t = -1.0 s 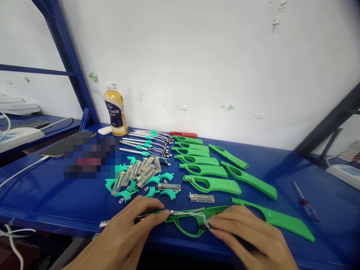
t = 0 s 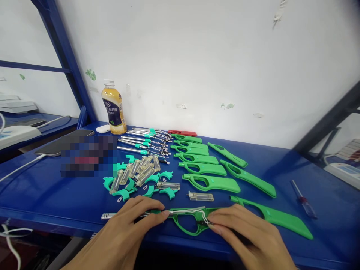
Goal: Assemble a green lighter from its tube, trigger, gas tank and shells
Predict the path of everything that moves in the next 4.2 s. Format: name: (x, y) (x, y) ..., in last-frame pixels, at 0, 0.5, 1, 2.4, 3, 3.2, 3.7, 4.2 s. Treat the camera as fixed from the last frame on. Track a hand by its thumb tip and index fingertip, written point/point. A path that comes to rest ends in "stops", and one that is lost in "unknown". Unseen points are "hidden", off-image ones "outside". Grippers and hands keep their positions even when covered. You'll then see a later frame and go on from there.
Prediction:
green lower lighter shell: (200, 221) (202, 221) (204, 220) (206, 220) stops
metal tube with teal collar and wires: (156, 213) (158, 214) (158, 213) (134, 215) (131, 215) (130, 214) (145, 214) (146, 214)
teal trigger: (168, 193) (168, 193) (175, 192) (196, 219) (194, 219) (195, 219) stops
left hand: (137, 219)/(170, 213) (162, 188)/(173, 184) (165, 185)/(174, 189) (166, 209)/(195, 211) (165, 210)/(189, 210) (175, 213)/(191, 215) (189, 232)/(201, 221) (188, 235)/(197, 221)

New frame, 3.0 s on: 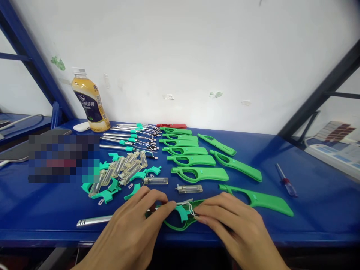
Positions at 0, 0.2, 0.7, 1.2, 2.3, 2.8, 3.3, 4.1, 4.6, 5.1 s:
metal tube with teal collar and wires: (110, 219) (108, 219) (128, 215) (129, 215) (136, 214) (136, 213) (121, 214) (114, 214) (117, 209) (116, 210)
left hand: (151, 208)/(176, 205) (161, 211)/(177, 210) (174, 229)/(189, 215) (174, 231)/(184, 215) (166, 234)/(184, 216) (163, 234)/(183, 217) (166, 212)/(184, 211) (169, 205)/(183, 209) (163, 206)/(183, 212) (170, 207)/(184, 211)
right hand: (200, 216)/(195, 217) (201, 216)/(194, 216) (200, 218)/(197, 222) (200, 219)/(198, 224) (198, 210)/(192, 213) (199, 217)/(193, 212) (197, 217)/(191, 212) (198, 215)/(193, 214) (199, 213)/(195, 217) (196, 212)/(195, 218)

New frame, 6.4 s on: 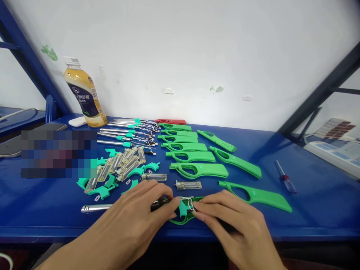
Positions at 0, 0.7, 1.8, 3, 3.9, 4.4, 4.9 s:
green lower lighter shell: (191, 209) (192, 209) (188, 212) (193, 214) (195, 218) (193, 219) (196, 221)
metal tube with teal collar and wires: (110, 207) (119, 206) (138, 207) (146, 208) (114, 205) (144, 207) (142, 208)
left hand: (161, 202)/(184, 206) (175, 211)/(183, 214) (128, 213)/(156, 206) (159, 204)/(182, 202) (153, 203)/(176, 205) (143, 187)/(161, 184) (151, 173)/(153, 176)
right hand: (198, 209)/(192, 211) (198, 214)/(191, 211) (191, 204)/(183, 196) (199, 195)/(188, 200) (209, 205)/(183, 206) (203, 201)/(184, 199) (191, 218)/(187, 182)

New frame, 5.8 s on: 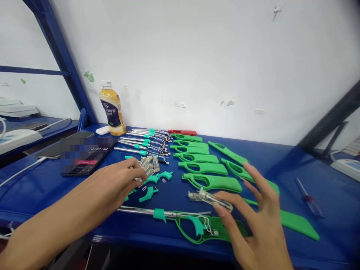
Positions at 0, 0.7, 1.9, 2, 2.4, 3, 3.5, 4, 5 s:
clear gas tank: (215, 200) (218, 201) (205, 218) (205, 218) (207, 224) (219, 214) (230, 214) (229, 213) (226, 213)
left hand: (140, 177)/(144, 183) (149, 180)/(149, 187) (194, 206)/(192, 218) (197, 207)/(192, 219) (204, 226)/(170, 220) (198, 198)/(196, 199) (204, 210)/(211, 222) stops
right hand: (221, 203)/(214, 197) (222, 203)/(216, 200) (221, 218)/(204, 212) (221, 217)/(203, 212) (226, 223)/(198, 218) (236, 217)/(217, 209) (231, 209)/(223, 211) (229, 209)/(220, 210) (226, 213)/(213, 208)

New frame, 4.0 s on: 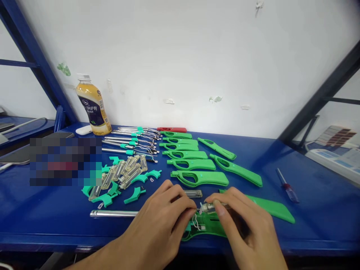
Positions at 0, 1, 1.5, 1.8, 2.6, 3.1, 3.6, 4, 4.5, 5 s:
metal tube with teal collar and wires: (133, 214) (133, 214) (133, 214) (133, 214) (131, 214) (136, 211) (137, 211) (139, 211) (144, 211) (143, 211)
clear gas tank: (214, 208) (211, 209) (211, 207) (210, 207) (213, 207) (213, 212) (212, 214) (210, 216) stops
left hand: (191, 205)/(199, 217) (191, 205)/(199, 216) (187, 204)/(194, 212) (188, 204)/(195, 213) (185, 226)/(193, 211) (184, 225)/(192, 211) (183, 221)/(191, 217) (184, 223)/(193, 216) (183, 226)/(196, 221) (174, 226)/(198, 220)
right hand: (215, 204)/(207, 205) (213, 208)/(200, 204) (215, 208)/(203, 203) (214, 210)/(200, 202) (213, 208)/(207, 201) (218, 208)/(210, 207) (217, 210)/(208, 210) (215, 214)/(204, 212) (214, 215)/(204, 214) (214, 214)/(205, 215)

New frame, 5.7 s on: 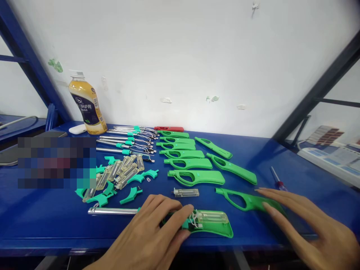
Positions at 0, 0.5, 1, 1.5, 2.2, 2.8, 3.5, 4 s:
metal tube with teal collar and wires: (137, 211) (123, 211) (123, 211) (132, 213) (92, 214) (93, 213) (137, 212) (137, 216)
green upper lighter shell: (253, 202) (261, 203) (196, 218) (196, 219) stops
left hand: (182, 224)/(195, 209) (165, 218)/(183, 204) (145, 211)/(159, 197) (146, 213)/(166, 207) (152, 212)/(164, 207) (153, 214)/(164, 209) (144, 219)/(162, 209) (138, 217)/(159, 209)
right hand: (267, 213)/(260, 196) (282, 219)/(270, 202) (216, 220)/(204, 212) (215, 221)/(203, 213) (210, 222)/(199, 214) (211, 222)/(198, 212) (207, 227)/(194, 214) (207, 225)/(198, 214)

